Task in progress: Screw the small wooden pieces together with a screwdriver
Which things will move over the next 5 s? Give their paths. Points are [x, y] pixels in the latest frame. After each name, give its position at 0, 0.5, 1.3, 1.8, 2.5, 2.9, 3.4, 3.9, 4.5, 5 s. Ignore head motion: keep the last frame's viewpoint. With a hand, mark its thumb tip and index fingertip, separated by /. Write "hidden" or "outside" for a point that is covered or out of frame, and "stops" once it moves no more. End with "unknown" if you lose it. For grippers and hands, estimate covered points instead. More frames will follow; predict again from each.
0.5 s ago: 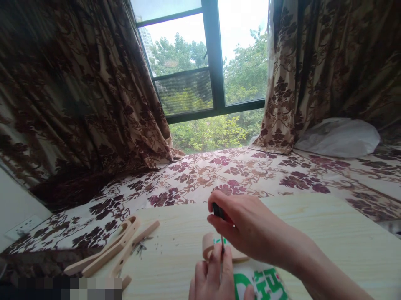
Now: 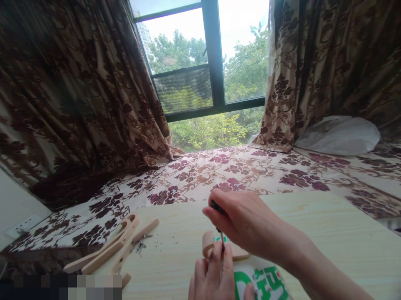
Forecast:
black-handled screwdriver: [219, 220] [220, 223] [220, 219] [221, 222] [221, 220] [220, 223] [217, 228] [220, 223] stops
right hand: [207, 211]/[221, 218] [207, 217]/[221, 222] [210, 215]/[217, 213] [214, 221]/[215, 218] [210, 215]/[224, 218] [207, 220]/[217, 222] [208, 230]/[217, 231] [209, 219]/[221, 222] [207, 216]/[227, 221] [209, 215]/[219, 216]

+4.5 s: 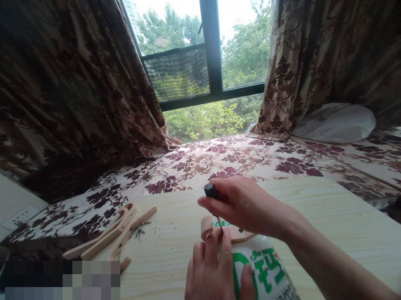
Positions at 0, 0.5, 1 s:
right hand: [203, 201]/[224, 206] [205, 201]/[215, 201] [204, 208]/[212, 210]

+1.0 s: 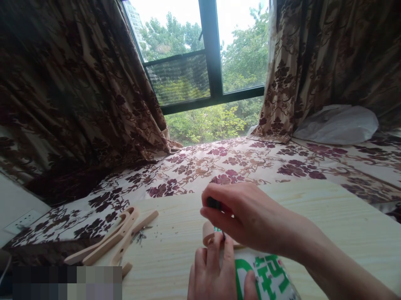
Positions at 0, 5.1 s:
right hand: [206, 212]/[214, 214] [211, 215]/[218, 222]

